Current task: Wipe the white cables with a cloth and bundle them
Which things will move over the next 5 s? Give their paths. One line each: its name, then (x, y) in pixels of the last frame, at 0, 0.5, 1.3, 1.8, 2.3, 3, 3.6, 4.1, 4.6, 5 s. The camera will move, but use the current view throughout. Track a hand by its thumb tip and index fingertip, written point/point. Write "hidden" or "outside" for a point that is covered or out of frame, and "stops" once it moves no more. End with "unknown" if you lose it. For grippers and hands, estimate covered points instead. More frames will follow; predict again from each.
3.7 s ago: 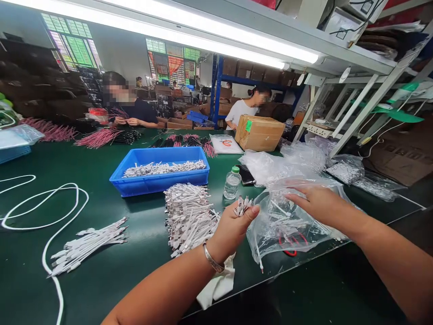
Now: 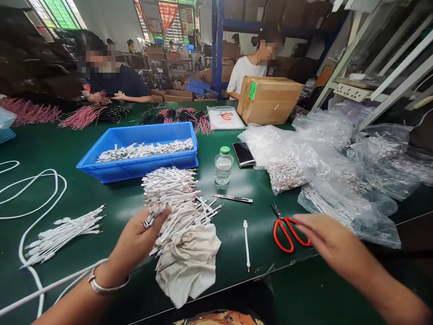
bundle of white cables: (154, 216) (149, 216) (156, 232) (156, 231) (162, 241) (161, 237) (159, 239) (161, 265) (172, 282) (174, 289)
short white cable: (247, 245) (248, 244) (193, 236) (199, 250) (190, 243) (195, 261) (201, 258) (193, 268) (201, 269) (197, 265)
small off-white cloth: (189, 255) (189, 255) (189, 255) (189, 255) (189, 255) (189, 255) (189, 255) (189, 255) (202, 257) (200, 245)
left hand: (170, 214)/(168, 217) (161, 208)/(166, 214) (169, 232)/(163, 248) (168, 231)/(162, 249) (177, 245)/(171, 260) (175, 242)/(168, 257) (171, 247)/(160, 259) (170, 270)/(165, 283) (164, 287)/(178, 274) (164, 295)/(177, 282)
right hand: (306, 227)/(297, 219) (243, 236)/(249, 242) (177, 243)/(191, 248) (185, 264)/(194, 250) (172, 248)/(182, 266) (176, 278)/(179, 275) (201, 266)/(205, 254) (221, 235)/(224, 231) (201, 250)/(201, 251) (190, 239)/(189, 244)

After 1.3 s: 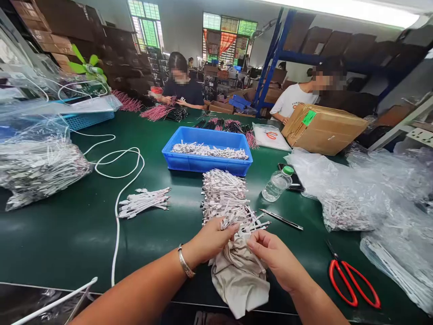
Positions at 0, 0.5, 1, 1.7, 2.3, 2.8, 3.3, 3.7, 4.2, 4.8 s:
bundle of white cables: (228, 222) (227, 221) (235, 231) (233, 228) (233, 228) (225, 253) (229, 274) (231, 282) (231, 276) (229, 276)
short white cable: (249, 237) (254, 254) (246, 244) (253, 263) (259, 262) (244, 269) (248, 274) (244, 268) hidden hidden
small off-white cloth: (238, 269) (238, 269) (238, 269) (238, 269) (238, 269) (238, 269) (247, 263) (245, 250) (312, 226) (301, 231)
left hand: (241, 225)/(233, 239) (238, 225)/(231, 239) (251, 241)/(243, 252) (248, 237)/(238, 249) (245, 240)/(234, 247) (235, 261)/(227, 272) (223, 276)/(234, 269) (222, 283)/(233, 276) (223, 276)/(234, 271) (216, 276)/(232, 268)
right hand: (248, 239)/(254, 248) (256, 262)/(255, 252) (244, 241)/(247, 263) (252, 271)/(246, 269) (272, 270)/(267, 260) (283, 248)/(281, 245) (265, 254)/(261, 255) (251, 240)/(248, 244) (334, 202)/(315, 198) (309, 227)/(305, 229)

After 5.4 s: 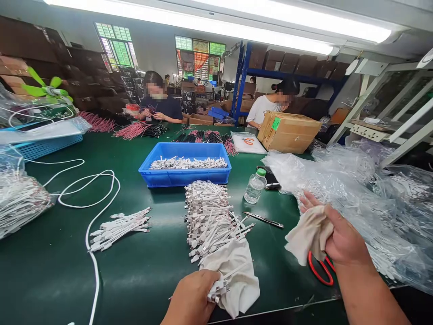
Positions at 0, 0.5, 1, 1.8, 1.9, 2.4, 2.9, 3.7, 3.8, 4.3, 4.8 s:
bundle of white cables: (220, 287) (218, 287) (220, 286) (219, 312) (220, 311) stops
small off-white cloth: (309, 233) (262, 172) (273, 207) (254, 198) (229, 250) (226, 273) (232, 272) (225, 276) (227, 276) (227, 276) (222, 277)
clear bottle with green cap: (255, 187) (254, 189) (272, 188) (255, 187) stops
left hand: (208, 292)/(221, 280) (208, 293)/(220, 281) (210, 291)/(222, 282) (210, 310)/(222, 292) (211, 308)/(222, 286) (215, 306)/(220, 292) (214, 309)/(222, 284) (217, 302)/(221, 282) (218, 301)/(221, 281) (217, 302)/(221, 283) (217, 305)/(221, 283)
right hand: (322, 204)/(307, 201) (256, 173)/(262, 174) (286, 184)/(280, 186) (259, 204)/(257, 206) (247, 247)/(241, 253) (241, 285)/(235, 293) (247, 282)/(239, 291) (241, 287)/(237, 296) stops

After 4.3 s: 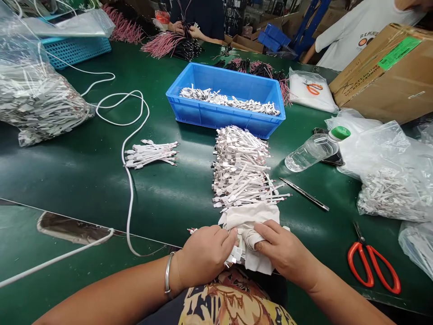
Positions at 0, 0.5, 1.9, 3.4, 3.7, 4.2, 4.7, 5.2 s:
small off-white cloth: (252, 237) (246, 237) (245, 237) (245, 237) (245, 236) (243, 235) (245, 236) (265, 245)
left hand: (231, 246)/(238, 233) (230, 248)/(238, 232) (227, 248)/(235, 232) (218, 247)/(233, 228) (220, 247)/(234, 227) stops
right hand: (259, 243)/(252, 248) (257, 244)/(251, 249) (254, 243)/(247, 246) (253, 242)/(248, 247) (255, 241)/(248, 246) (253, 241)/(247, 246) (250, 239)/(246, 243) (271, 243)/(256, 243)

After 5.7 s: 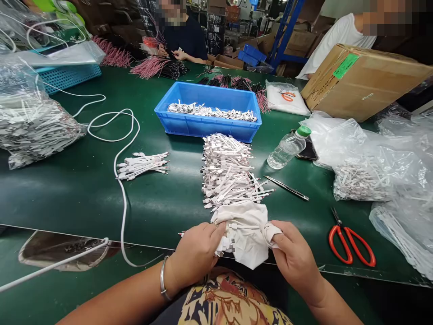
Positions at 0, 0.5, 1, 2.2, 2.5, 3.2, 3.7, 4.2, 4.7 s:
bundle of white cables: (225, 245) (219, 244) (218, 253) (211, 184) (215, 189) (215, 190) (216, 185) (217, 182) (220, 178)
short white cable: hidden hidden (237, 226) (226, 192) (225, 196) (220, 198) (218, 199) (220, 196) (278, 170)
small off-white cloth: (271, 233) (277, 222) (285, 211) stops
left hand: (215, 242)/(227, 225) (217, 240)/(222, 232) (217, 245)/(223, 237) (230, 175)/(220, 185) (232, 182)/(222, 190) (231, 182)/(220, 192) (235, 183)/(235, 189) (237, 183)/(239, 191) (240, 183)/(238, 187)
right hand: (276, 239)/(263, 234) (271, 222)/(268, 215) (244, 229)/(245, 234) (229, 178)/(234, 185) (231, 183)/(235, 191) (232, 183)/(236, 187) (238, 178)/(236, 187) (242, 174)/(236, 189) (303, 170)/(294, 177)

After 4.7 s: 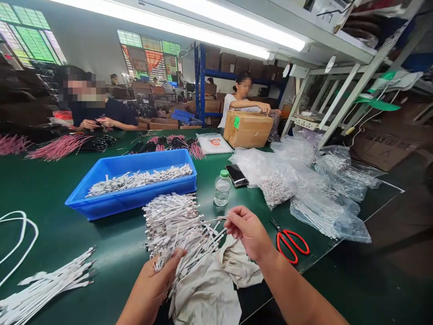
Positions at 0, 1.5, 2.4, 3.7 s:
bundle of white cables: (167, 257) (186, 281) (178, 293) (180, 299)
short white cable: hidden (194, 310) (203, 293) (205, 296)
left hand: (187, 252)/(190, 253) (203, 288)/(204, 296) (191, 267)/(195, 287) (199, 273)/(203, 275)
right hand: (230, 214)/(230, 220) (205, 287)/(203, 272) (201, 267)/(202, 264) (203, 274)/(200, 262)

